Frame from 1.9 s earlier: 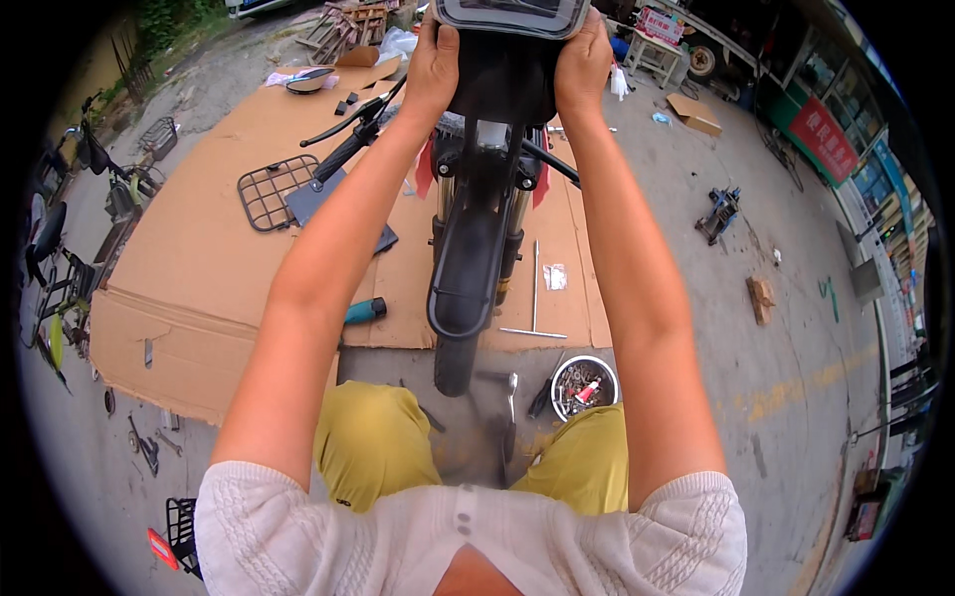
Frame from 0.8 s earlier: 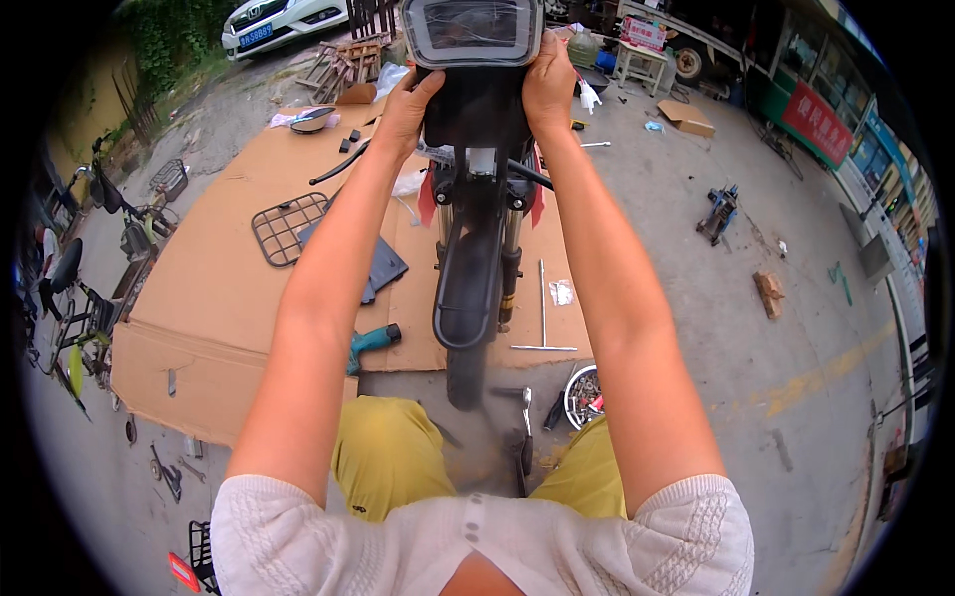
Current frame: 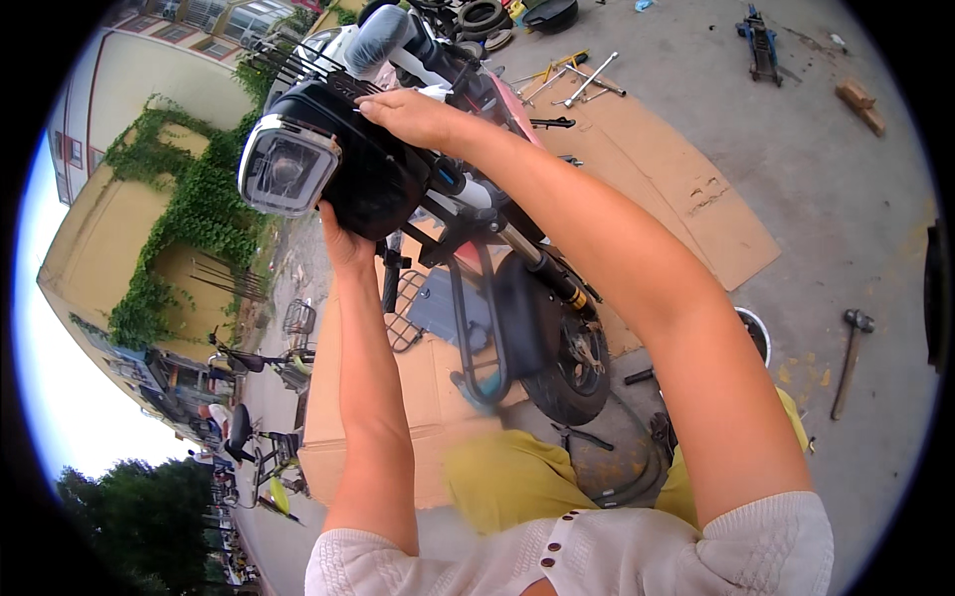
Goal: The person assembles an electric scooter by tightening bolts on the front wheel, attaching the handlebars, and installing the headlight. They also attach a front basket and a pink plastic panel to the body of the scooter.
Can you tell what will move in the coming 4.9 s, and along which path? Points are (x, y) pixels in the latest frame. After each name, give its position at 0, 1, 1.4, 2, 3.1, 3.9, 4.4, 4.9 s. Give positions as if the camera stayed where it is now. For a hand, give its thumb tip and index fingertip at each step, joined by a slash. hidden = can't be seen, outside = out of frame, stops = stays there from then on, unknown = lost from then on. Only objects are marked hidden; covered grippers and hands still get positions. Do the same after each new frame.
headlight with black housing: (331, 161) (330, 168) (341, 171) (346, 162) (317, 257) (332, 197) (337, 169) (344, 167)
left hand: (322, 201)/(337, 168) (335, 196)/(343, 178) (352, 194)/(359, 178) (384, 187)/(361, 185) (356, 247)/(365, 213) (344, 209)/(354, 202) (338, 199)/(360, 188) (343, 202)/(366, 190)
right hand: (359, 106)/(358, 116) (376, 156)/(393, 107) (394, 137)/(407, 99) (399, 132)/(412, 104) (322, 228)/(309, 219) (242, 121)/(266, 110) (275, 53)/(286, 54) (315, 64)/(313, 67)

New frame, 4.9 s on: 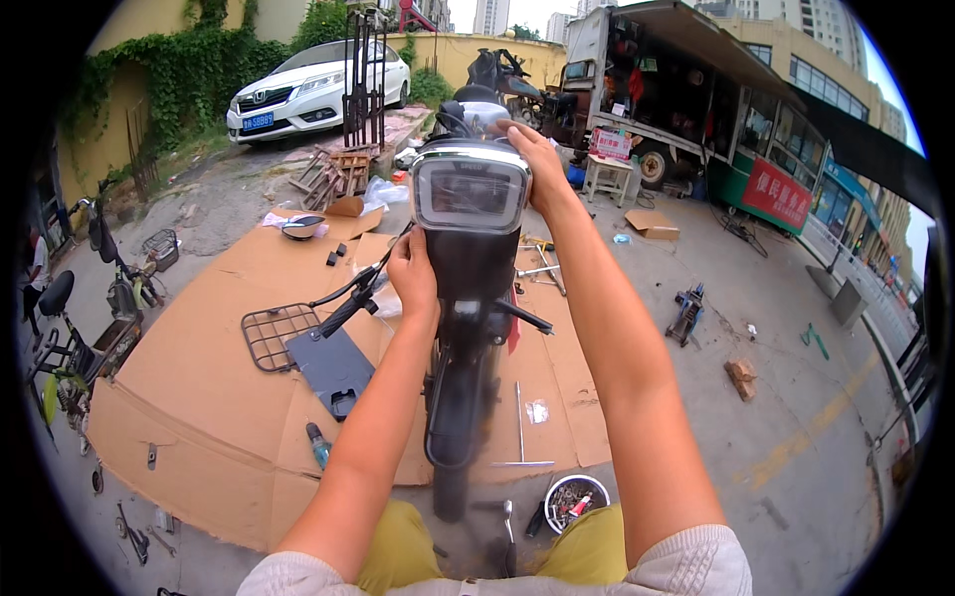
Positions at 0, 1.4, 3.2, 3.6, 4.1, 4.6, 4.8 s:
headlight with black housing: (472, 216) (276, 413) (277, 423) stops
metal bowl of screws: (576, 504) (576, 504) (576, 504) (576, 504) (576, 504) (626, 494) (627, 481)
left hand: (413, 225)/(424, 232) (259, 430)/(247, 426) (375, 425)/(379, 404) (447, 444)/(453, 436) (434, 406)/(421, 378) (427, 382)/(440, 403) (423, 382)/(436, 403)
right hand: (510, 128)/(496, 121) (476, 451)/(459, 446) (639, 450)/(633, 449) (581, 544)/(576, 551) (575, 536)/(567, 545) (588, 524)/(577, 535) (592, 473)/(580, 485)

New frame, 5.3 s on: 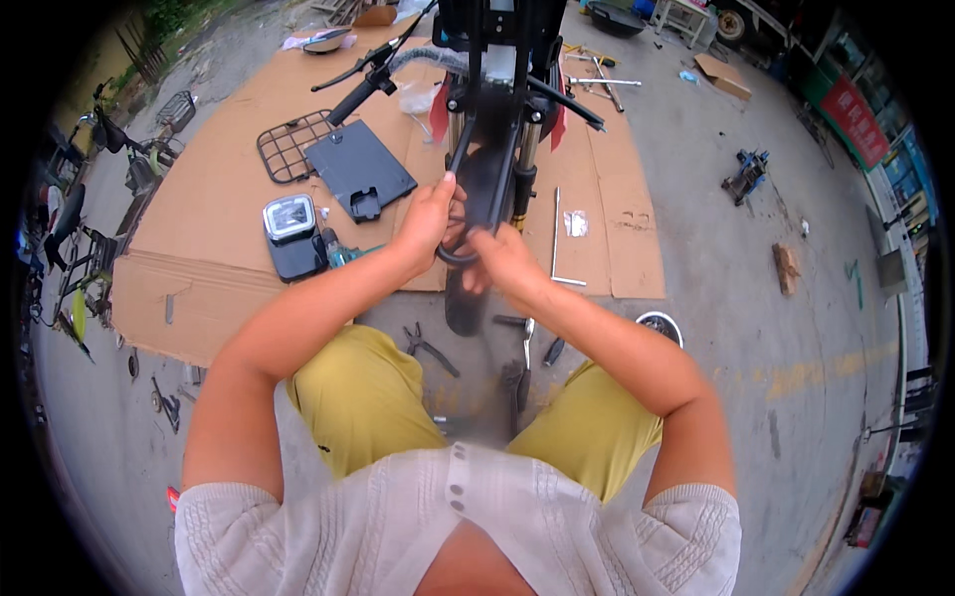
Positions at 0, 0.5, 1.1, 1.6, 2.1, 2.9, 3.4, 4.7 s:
black plastic basket: (250, 489) (250, 489) (250, 489) (233, 492) (227, 412) (304, 220) (300, 237) (251, 472)
left hand: (448, 173)/(460, 196) (449, 172)/(461, 194) (339, 219)/(353, 213) (243, 505)/(258, 500) (276, 457)/(262, 453) (283, 319)/(266, 291) (288, 330)/(278, 306) (264, 434)/(274, 426)
right hand: (472, 232)/(457, 244) (475, 230)/(462, 245) (507, 211)/(496, 211) (510, 209)/(498, 214) (510, 238)/(485, 261) (308, 251)/(307, 186) (325, 206)/(326, 169) (691, 291)/(678, 286)

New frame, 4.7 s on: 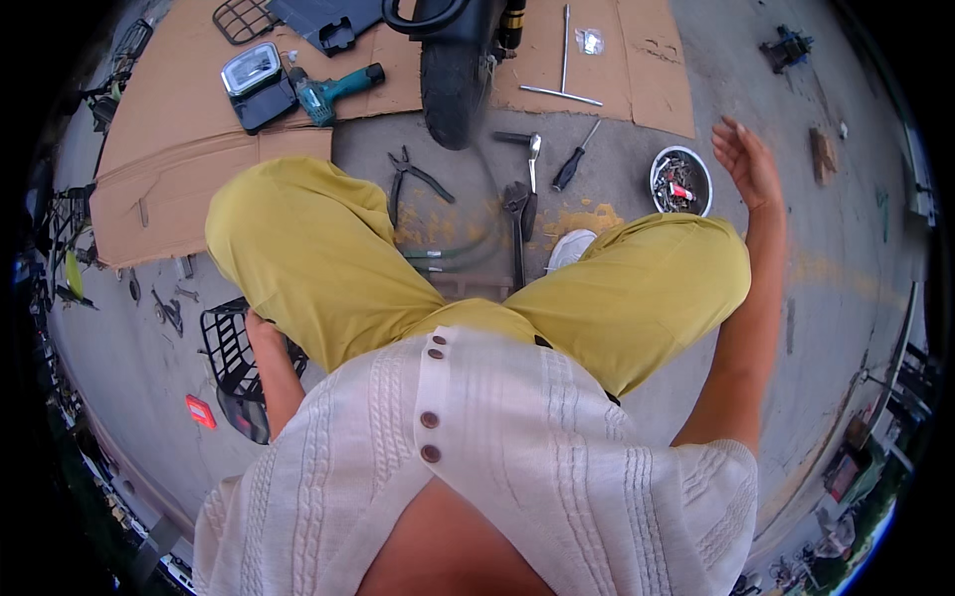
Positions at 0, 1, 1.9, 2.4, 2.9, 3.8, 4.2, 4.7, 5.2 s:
metal bowl of screws: (680, 183) (680, 183) (676, 189) (665, 171) (651, 87) (645, 72) stops
left hand: (249, 304)/(259, 293) (386, 11)/outside outside outside outside outside outside (365, 9)/(366, 25) (369, 103)/(337, 83)
right hand: (732, 126)/(716, 119) (640, 219)/(625, 219) (650, 204)/(647, 201) (645, 205)/(644, 204) (645, 118)/(637, 118) (589, 33)/(588, 28) unknown

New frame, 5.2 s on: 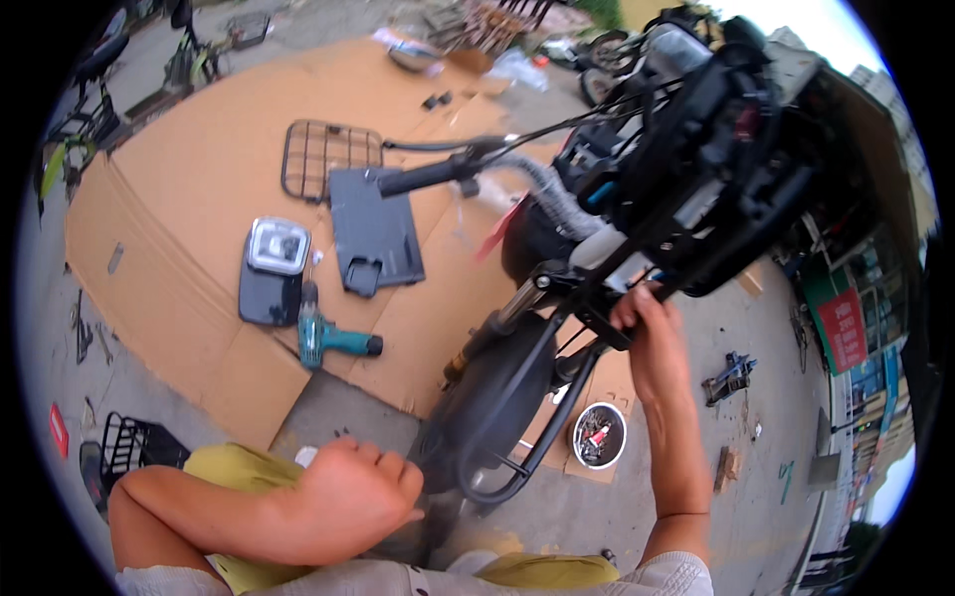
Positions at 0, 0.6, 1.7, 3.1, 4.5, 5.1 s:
left hand: (398, 518)/(378, 492) (418, 511)/(398, 487) (235, 510)/(227, 494) (653, 142)/(616, 95) (748, 270)/(738, 278) (681, 305)/(669, 304)
right hand: (631, 283)/(629, 292) (643, 311)/(641, 322) outside (739, 575)/(733, 570) (662, 228)/(652, 224) (614, 230)/(605, 218)

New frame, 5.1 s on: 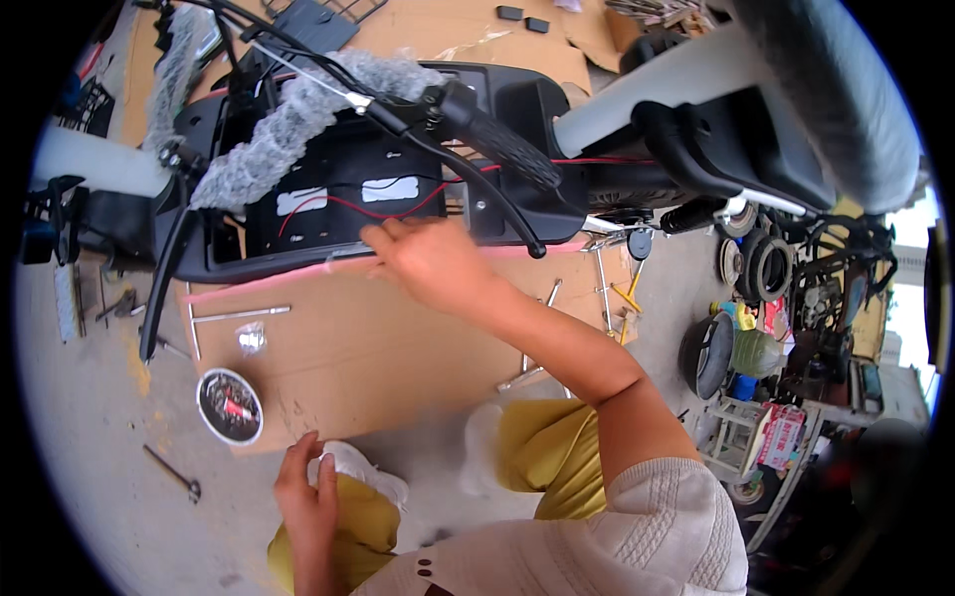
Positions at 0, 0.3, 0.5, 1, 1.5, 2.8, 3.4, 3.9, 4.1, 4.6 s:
long pink sheet: (351, 265) (361, 264) (331, 269) (329, 265) (329, 272) (358, 268) (349, 269) stops
strip of clear tape: hidden hidden hidden hidden hidden (359, 288) (375, 273) (387, 263) (391, 259) (395, 295)
left hand: (329, 462)/(316, 438) (284, 343)/(260, 309) (312, 281)/(294, 236) (307, 284)/(294, 267) (305, 287)/(296, 281) (310, 262)/(297, 266) (312, 274)/(298, 278) (318, 280)/(302, 285) (322, 269)/(308, 275) (321, 273)/(306, 276)
right hand: (381, 273)/(381, 241) (362, 258)/(342, 221) (368, 260)/(353, 221) (393, 276)/(376, 249) (350, 262)/(353, 257) (384, 353)/(379, 331) (342, 232)/(344, 233) (343, 200)/(346, 208) (386, 253)/(387, 261) (391, 331)/(400, 297)

